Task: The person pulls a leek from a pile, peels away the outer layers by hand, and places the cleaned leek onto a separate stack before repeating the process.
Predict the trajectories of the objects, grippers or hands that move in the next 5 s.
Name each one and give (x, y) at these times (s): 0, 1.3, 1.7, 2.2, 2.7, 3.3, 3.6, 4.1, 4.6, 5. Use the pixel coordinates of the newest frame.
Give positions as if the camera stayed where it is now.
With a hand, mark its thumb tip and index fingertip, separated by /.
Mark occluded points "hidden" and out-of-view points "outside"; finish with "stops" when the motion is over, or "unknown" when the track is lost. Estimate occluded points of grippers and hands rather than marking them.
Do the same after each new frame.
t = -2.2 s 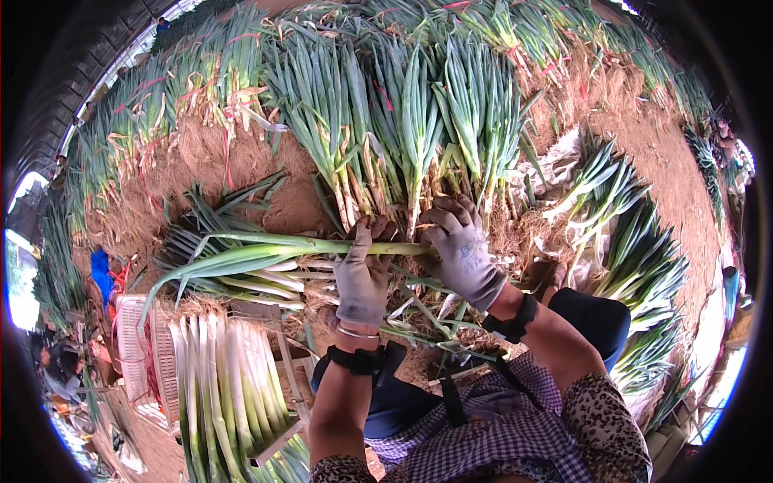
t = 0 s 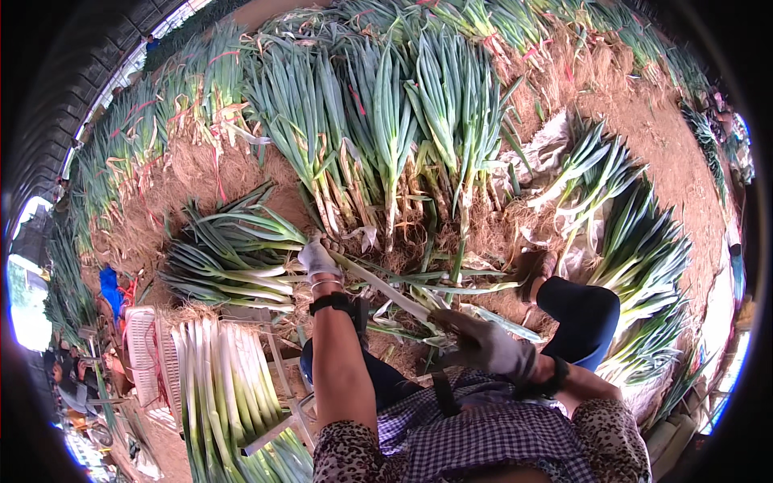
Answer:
slender leek: (312, 246) (328, 243) (526, 206) (653, 366) (646, 347) hidden hidden hidden hidden hidden
leek with fanned leaves: (391, 175) (391, 175) (391, 175) (391, 175) (391, 175) (391, 175) (400, 171) (413, 153) (358, 226) (305, 231)
left hand: (313, 228)/(320, 236) (284, 209)/(291, 202) (481, 140)/(494, 146) (613, 290)/(615, 267) (444, 263)/(443, 252) (399, 287)/(395, 278) (395, 298)/(392, 288) (400, 281)/(401, 272) (360, 212)/(362, 200) (294, 221)/(303, 212)
right hand: (453, 352)/(443, 309) (534, 309)/(525, 311) (586, 307)/(593, 287) (593, 381)/(589, 379) (620, 365)/(620, 364) (439, 235)/(439, 231) (397, 254)/(400, 249) (431, 245)/(432, 237) (472, 311)/(474, 276) (422, 276)/(430, 276)

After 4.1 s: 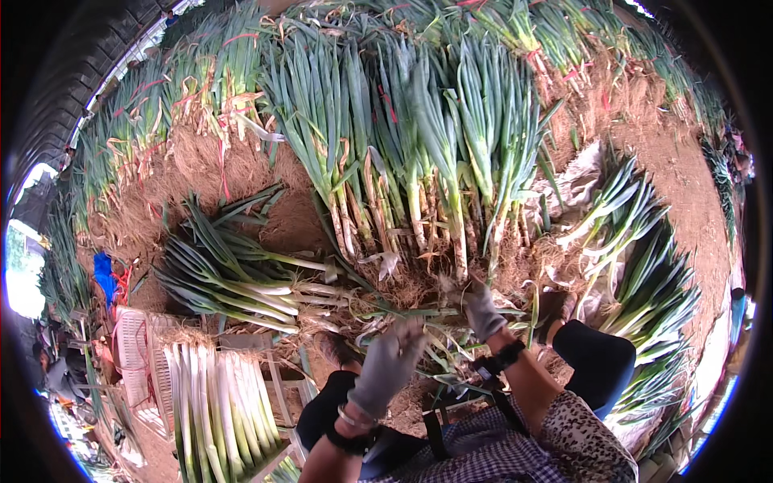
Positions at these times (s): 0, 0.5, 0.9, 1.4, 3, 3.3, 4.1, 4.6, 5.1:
leek with fanned leaves: (452, 187) (391, 308) (313, 292) (255, 301) (291, 276) (305, 308) (275, 327) (268, 360) (241, 407)
left hand: (424, 339)/(424, 326) (389, 265)/(390, 246) (304, 271)/(317, 258) (227, 286)/(238, 271) (278, 259)/(286, 249) (302, 278)/(320, 258) (255, 328)/(241, 291) (257, 345)/(233, 302) (238, 386)/(210, 347)
right hand: (454, 287)/(455, 276) (493, 367)/(500, 331) (441, 320)/(448, 318) (526, 371)/(539, 363) (531, 354)/(527, 339) (318, 321)/(307, 290) (532, 266)/(536, 246) (448, 317)/(460, 309) (416, 348)/(423, 333)

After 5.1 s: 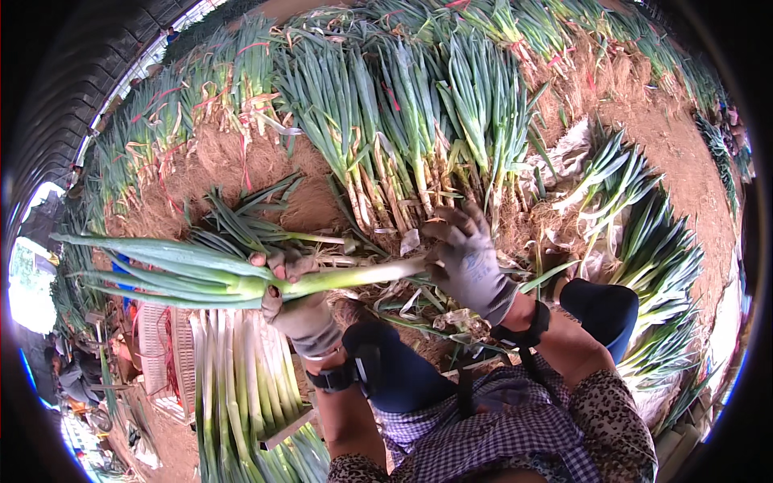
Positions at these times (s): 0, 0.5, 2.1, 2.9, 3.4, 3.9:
leek with fanned leaves: (284, 287) (267, 368) (243, 349) (249, 351) (261, 363) (266, 346)
left hand: (278, 291)/(255, 260) (269, 371)/(242, 349) (235, 362)/(221, 328) (242, 353)/(229, 330) (256, 370)/(236, 343) (259, 342)/(249, 319)
right hand: (432, 268)/(437, 254) (426, 269)/(431, 270) (464, 264)/(459, 274) (397, 337)/(397, 326) (344, 305)/(337, 281) (437, 261)/(423, 239)

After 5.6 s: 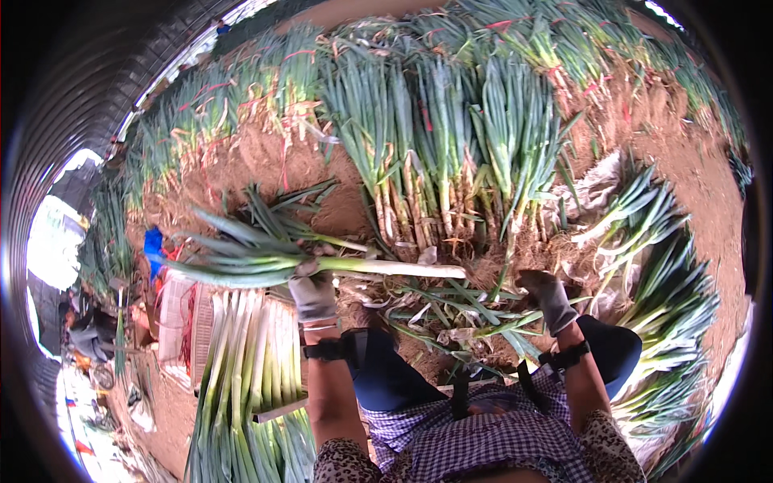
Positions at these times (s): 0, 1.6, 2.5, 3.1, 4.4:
thick leek with broad leaves: hidden (421, 187) (429, 234) (393, 257) (406, 246)
left hand: (314, 266)/(301, 242) (399, 262)/(403, 251) (421, 220)/(436, 216) (387, 235)/(396, 229) (414, 240)/(410, 228)
right hand: (520, 284)/(517, 276) (435, 264)/(425, 260) (493, 344)/(489, 333) (414, 275)/(415, 258) (420, 276)/(419, 245)

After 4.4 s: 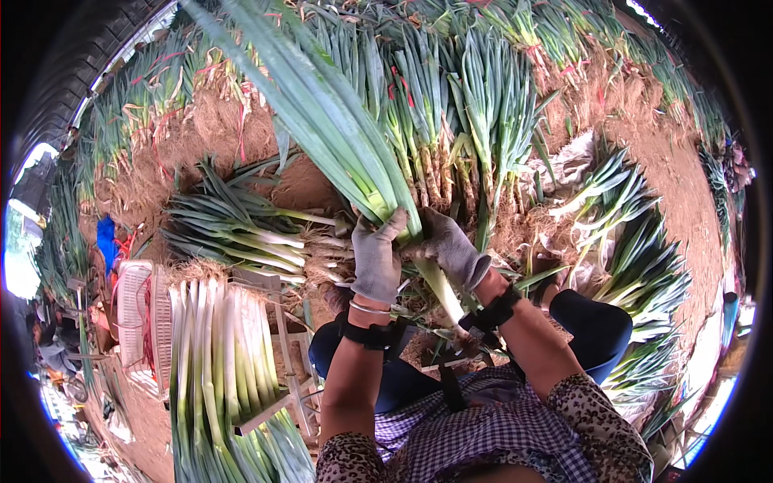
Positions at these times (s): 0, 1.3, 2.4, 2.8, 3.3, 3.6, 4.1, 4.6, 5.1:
thick leek with broad leaves: (389, 220) (379, 200) (344, 204) (352, 187) (331, 196) (309, 207) (322, 200) (318, 199) (325, 197)
left hand: (402, 212)/(394, 199) (382, 204)/(381, 189) (348, 192)/(340, 190) (391, 197)/(388, 198) (359, 195)/(361, 196) (335, 202)/(332, 204) (350, 193)/(346, 198) (333, 188)/(339, 185) (348, 190)/(357, 191)
right hand: (405, 253)/(402, 218) (407, 257)/(412, 233) (444, 311)/(452, 285) (411, 279)/(418, 266) (476, 338)/(483, 335) (501, 341)/(507, 333) (459, 310)/(466, 306) (490, 323)/(494, 291) (423, 274)/(431, 265)

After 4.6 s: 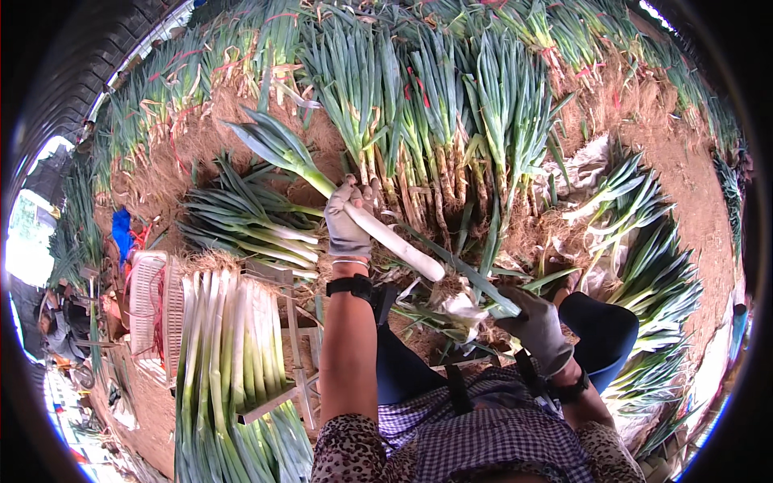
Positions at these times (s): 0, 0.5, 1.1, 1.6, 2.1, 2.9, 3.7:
thick leek with broad leaves: (332, 193) (339, 191) (333, 191) (316, 196) (330, 176) (354, 170) (348, 173)
left hand: (348, 183)/(353, 180) (362, 185)/(370, 187) (359, 191)/(362, 210) (337, 183)/(344, 183) (343, 175)/(360, 169) (377, 174)/(395, 181) (370, 180)/(384, 187)
right hand: (498, 323)/(504, 291) (433, 271)/(442, 262) (427, 275)/(434, 260) (496, 304)/(498, 289) (451, 285)/(453, 263) (401, 245)/(407, 225) (425, 242)/(428, 240)

